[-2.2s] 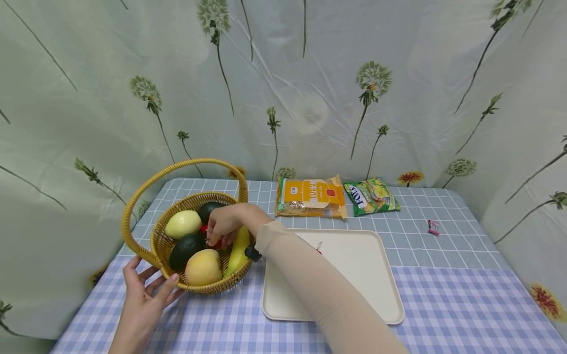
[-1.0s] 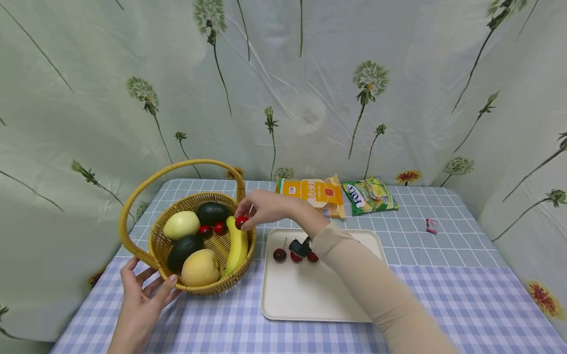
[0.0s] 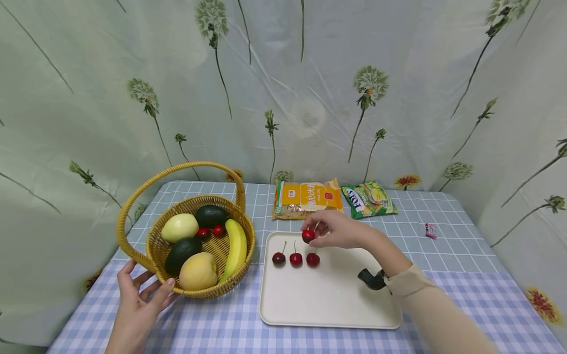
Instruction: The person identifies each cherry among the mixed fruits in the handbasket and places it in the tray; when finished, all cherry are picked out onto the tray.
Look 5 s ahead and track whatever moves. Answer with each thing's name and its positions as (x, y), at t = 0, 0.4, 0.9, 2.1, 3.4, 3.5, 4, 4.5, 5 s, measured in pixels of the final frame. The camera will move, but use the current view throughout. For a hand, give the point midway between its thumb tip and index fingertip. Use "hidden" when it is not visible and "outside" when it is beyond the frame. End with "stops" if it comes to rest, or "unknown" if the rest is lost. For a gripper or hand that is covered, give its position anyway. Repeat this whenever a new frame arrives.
red cherry: (308, 235) (327, 238) (335, 247) (333, 259) stops
right hand: (303, 240) (323, 243) (330, 252) (329, 265) (328, 264) (328, 264) (328, 264) (330, 253) (299, 233)

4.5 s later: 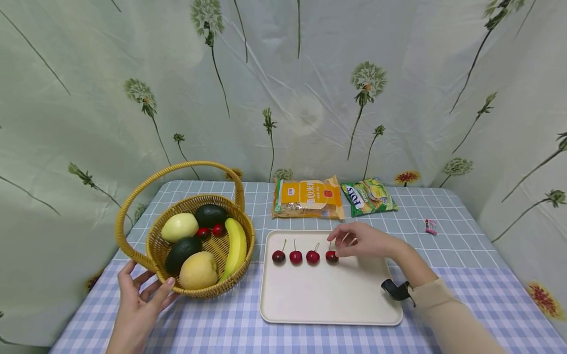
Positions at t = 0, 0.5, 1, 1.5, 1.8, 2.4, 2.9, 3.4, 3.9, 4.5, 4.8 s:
right hand: (330, 251) (298, 231) (245, 229) (213, 233) (202, 230) (192, 233) (188, 232) (189, 240) (195, 243) (205, 249) (203, 248)

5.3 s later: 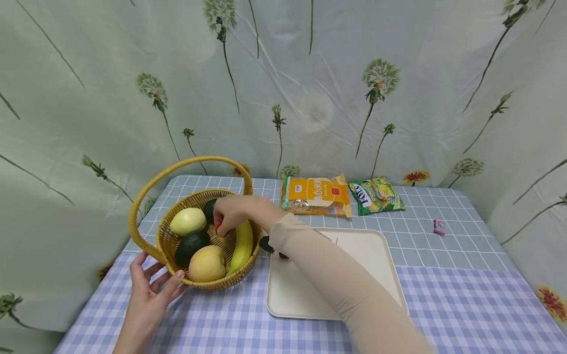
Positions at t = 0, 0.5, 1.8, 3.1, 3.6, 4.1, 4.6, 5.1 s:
red cherry: (218, 227) (261, 222) (357, 244) (359, 255) stops
right hand: (216, 234) (256, 228) (352, 249) (353, 259) (353, 256) (345, 243) (314, 232) (278, 225)

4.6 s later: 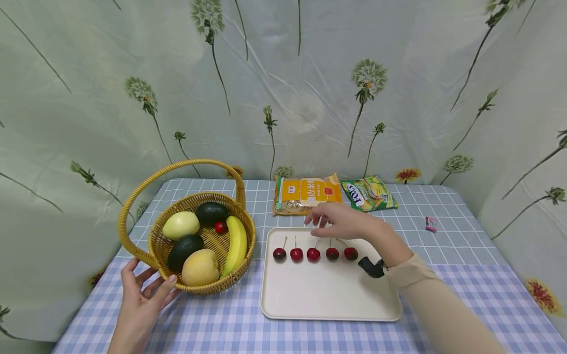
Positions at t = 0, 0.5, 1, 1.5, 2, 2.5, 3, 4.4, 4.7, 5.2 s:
red cherry: (220, 227) (220, 227) (220, 227) (220, 227) hidden hidden hidden (213, 243) (214, 240) (215, 235)
right hand: (307, 232) (270, 227) (230, 224) (209, 227) (201, 230) (202, 234) (203, 234) (216, 248) (214, 248) (213, 240)

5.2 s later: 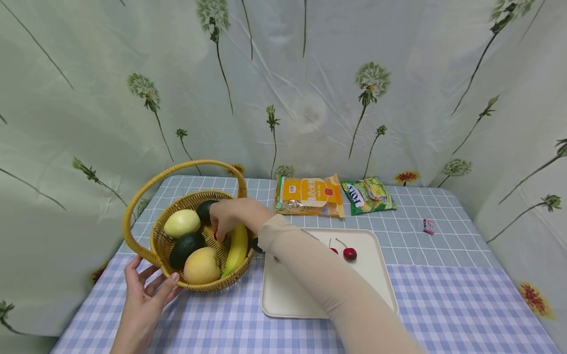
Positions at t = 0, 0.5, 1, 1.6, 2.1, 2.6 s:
red cherry: (217, 234) (240, 226) (278, 227) (343, 231) (370, 244) (370, 250)
right hand: (215, 239) (234, 232) (272, 230) (340, 235) (364, 249) (366, 255)

